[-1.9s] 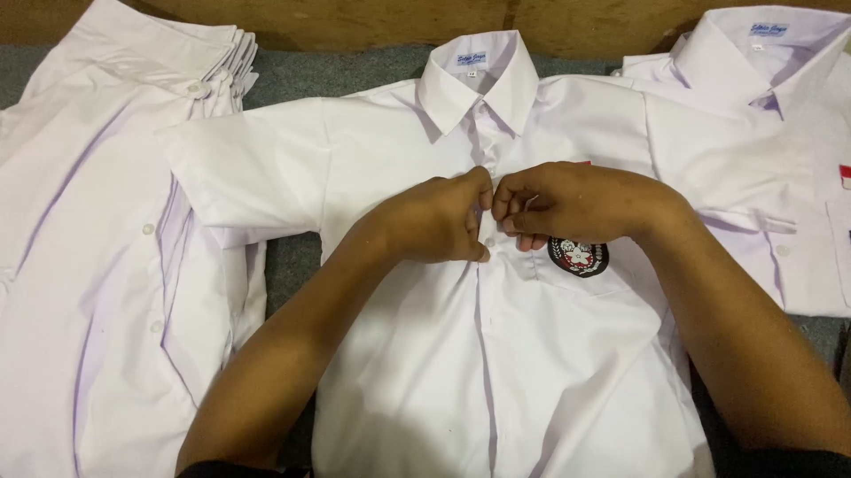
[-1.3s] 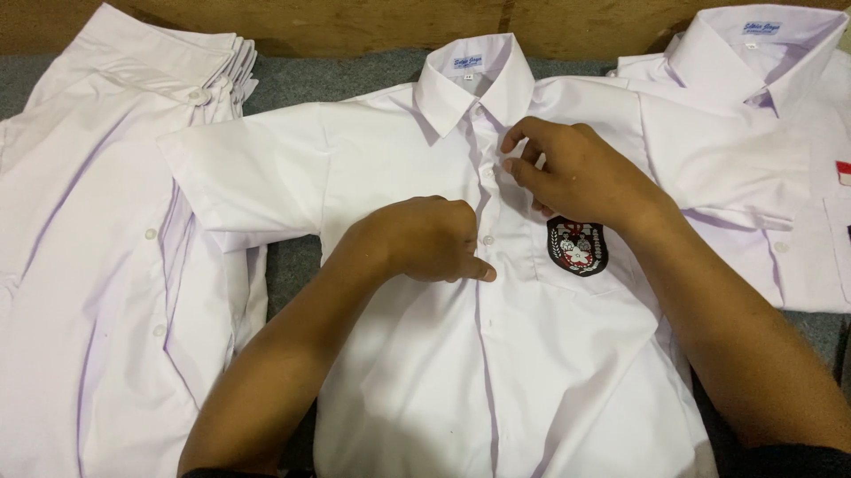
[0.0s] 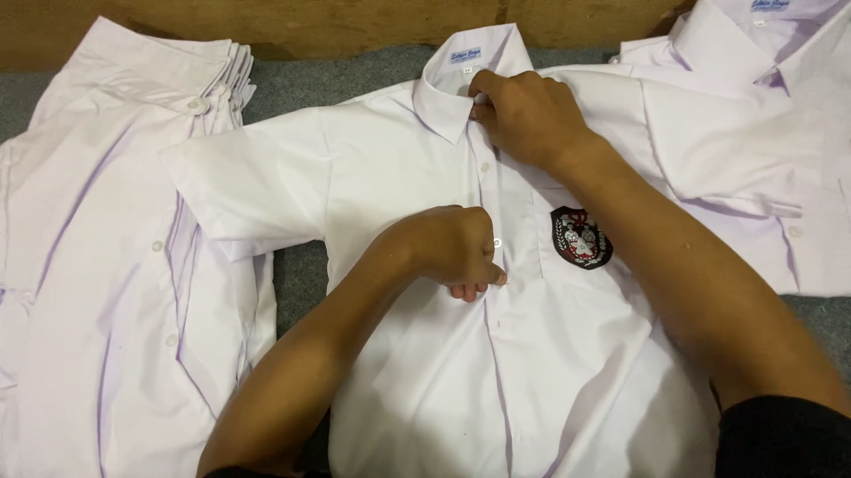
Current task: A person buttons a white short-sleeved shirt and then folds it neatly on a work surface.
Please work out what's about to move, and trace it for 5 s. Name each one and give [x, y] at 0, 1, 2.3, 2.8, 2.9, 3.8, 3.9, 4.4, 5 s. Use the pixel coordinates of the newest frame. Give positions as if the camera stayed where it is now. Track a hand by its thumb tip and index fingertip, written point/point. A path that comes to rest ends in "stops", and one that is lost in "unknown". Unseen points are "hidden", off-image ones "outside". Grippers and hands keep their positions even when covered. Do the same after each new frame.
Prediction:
left hand: [499, 283]/[470, 296] [477, 102]/[466, 59] [510, 144]/[483, 162] [498, 150]/[487, 152] [492, 145]/[488, 134] [496, 119]/[485, 140] [494, 126]/[485, 148] [510, 146]/[468, 154] [498, 183]/[470, 143]
right hand: [481, 108]/[480, 99] [487, 189]/[506, 162] [516, 102]/[494, 73] [499, 91]/[496, 84] [496, 90]/[492, 82] [491, 90]/[491, 80] [489, 90]/[490, 80] [491, 87]/[490, 82] [490, 85]/[491, 72]

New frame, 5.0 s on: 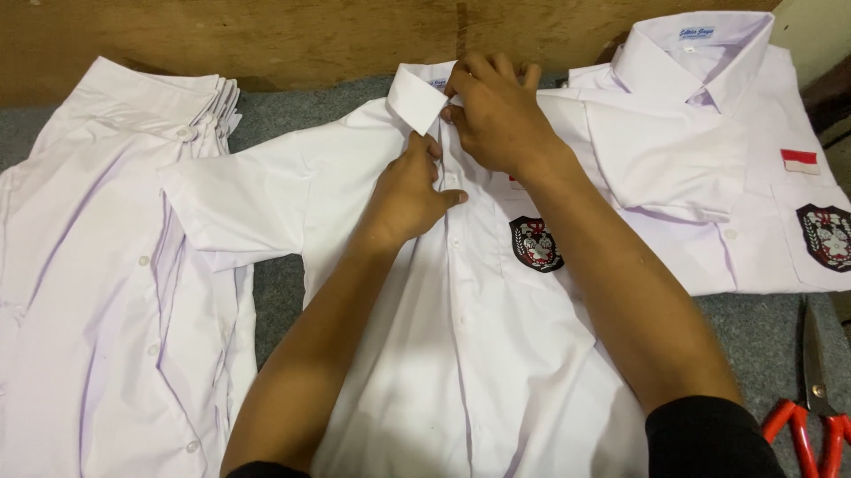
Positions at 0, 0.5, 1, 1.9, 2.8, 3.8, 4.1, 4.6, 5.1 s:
white short-sleeved shirt with crest: [457, 247] [460, 250] [460, 267] [461, 261] stops
left hand: [462, 198]/[436, 162] [459, 212]/[442, 195] [434, 267]/[450, 243] [459, 340]/[464, 325] [462, 332]/[454, 334] [456, 322]/[460, 312] [458, 321]/[464, 303] [453, 323]/[455, 300] [449, 319]/[455, 298]
right hand: [453, 110]/[453, 98] [458, 112]/[451, 83] [448, 269]/[477, 260] [493, 334]/[505, 340] [485, 333]/[494, 324] [493, 330]/[483, 327] [491, 324]/[475, 320] [480, 335]/[469, 323] [479, 337]/[471, 322]

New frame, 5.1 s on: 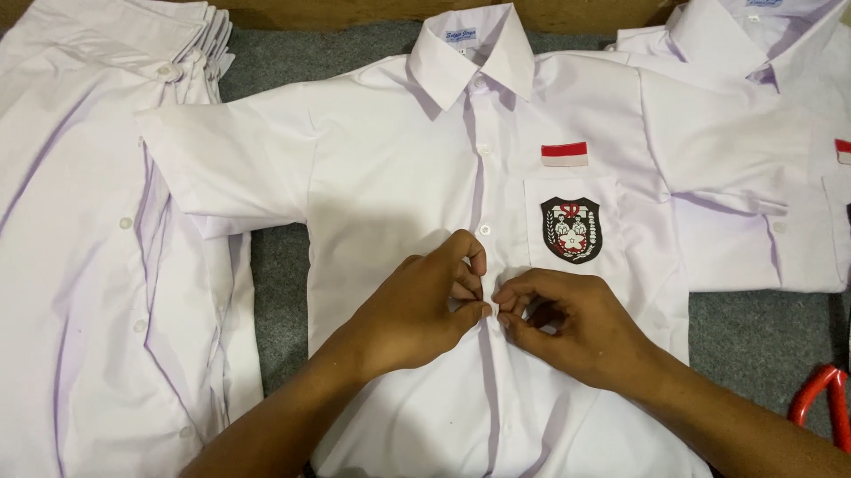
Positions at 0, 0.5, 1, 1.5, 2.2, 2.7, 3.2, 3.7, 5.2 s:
left hand: [476, 306]/[482, 282] [482, 307]/[480, 281] [495, 311]/[490, 284] [488, 310]/[488, 254] [488, 314]/[490, 259] [489, 308]/[492, 260] [480, 307]/[486, 250] [480, 307]/[497, 258] [498, 320]/[476, 328]
right hand: [502, 325]/[495, 308] [504, 320]/[500, 305] [501, 325]/[500, 316] [499, 327]/[493, 318] [506, 319]/[495, 318] [504, 321]/[505, 319] [492, 327]/[500, 317] [499, 329]/[491, 311] [493, 403]/[529, 384]

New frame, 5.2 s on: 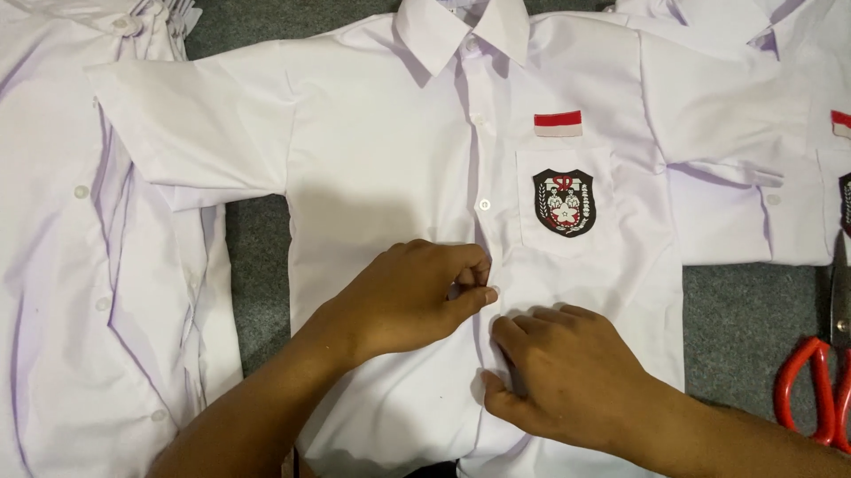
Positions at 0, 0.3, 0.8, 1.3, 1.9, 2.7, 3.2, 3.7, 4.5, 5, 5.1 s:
left hand: [491, 295]/[468, 303] [451, 380]/[449, 367] [502, 431]/[503, 391] [501, 408]/[496, 414] [494, 409]/[502, 403] [502, 413]/[496, 402] [499, 408]/[489, 396] [500, 405]/[483, 402] [495, 408]/[488, 407] [507, 422]/[505, 399] [511, 421]/[508, 404]
right hand: [485, 379]/[521, 360] [501, 441]/[479, 396] [538, 426]/[547, 384] [545, 415]/[545, 421] [527, 403]/[533, 423] [513, 404]/[520, 407] [520, 404]/[517, 413] [519, 404]/[515, 414] [506, 423]/[510, 415] [524, 410]/[517, 408] [537, 416]/[524, 412]

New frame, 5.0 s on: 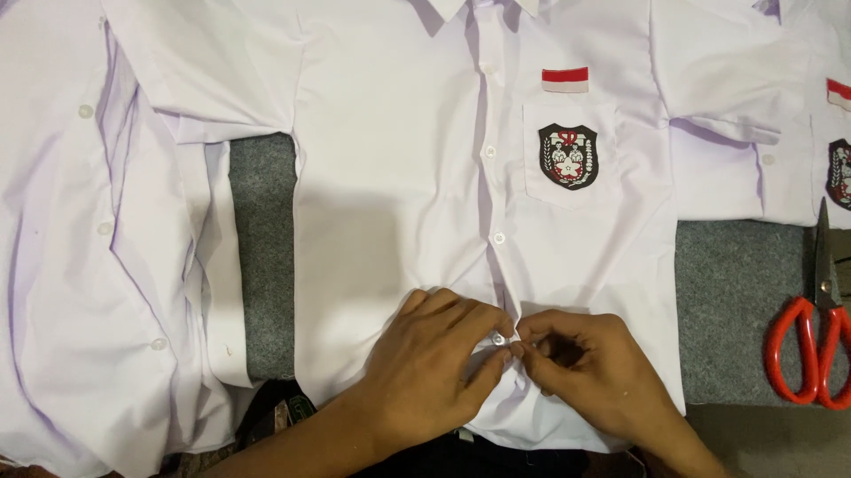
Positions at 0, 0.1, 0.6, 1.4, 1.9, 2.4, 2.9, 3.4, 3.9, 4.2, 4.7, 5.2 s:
left hand: [504, 355]/[503, 336] [508, 354]/[506, 340] [499, 356]/[500, 341] [497, 343]/[496, 339] [495, 346]/[484, 344] [493, 342]/[489, 342] [487, 346]/[490, 342] [489, 343]/[486, 347] [481, 343]/[481, 347] [478, 340]/[478, 340] [481, 333]/[472, 339] [478, 336]/[457, 308]
right hand: [519, 354]/[512, 353] [531, 361]/[518, 357] [521, 354]/[523, 365] [511, 347]/[524, 344] [510, 350]/[509, 358] [518, 351]/[503, 357] [522, 352]/[499, 347] [497, 361]/[495, 348] [498, 362]/[499, 347] [492, 362]/[500, 348] [486, 354]/[493, 341] [501, 362]/[488, 345]

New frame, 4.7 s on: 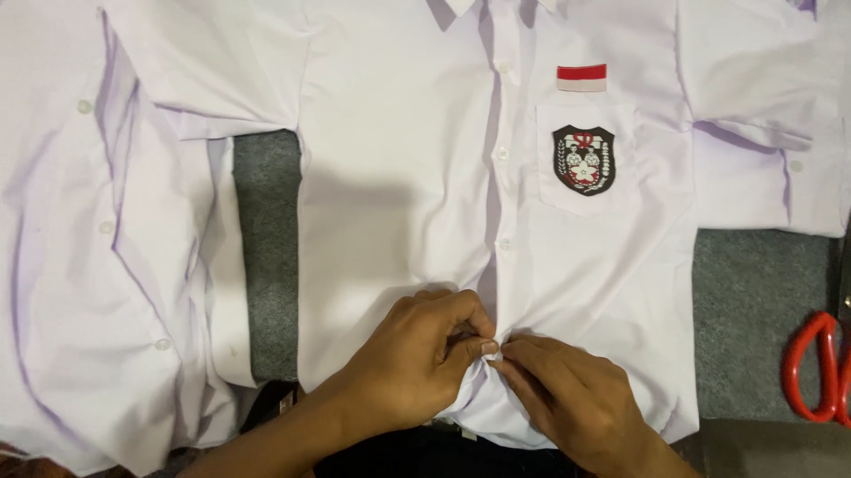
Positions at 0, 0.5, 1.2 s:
left hand: [492, 343]/[483, 349] [490, 347]/[469, 318] [486, 367]/[466, 314]

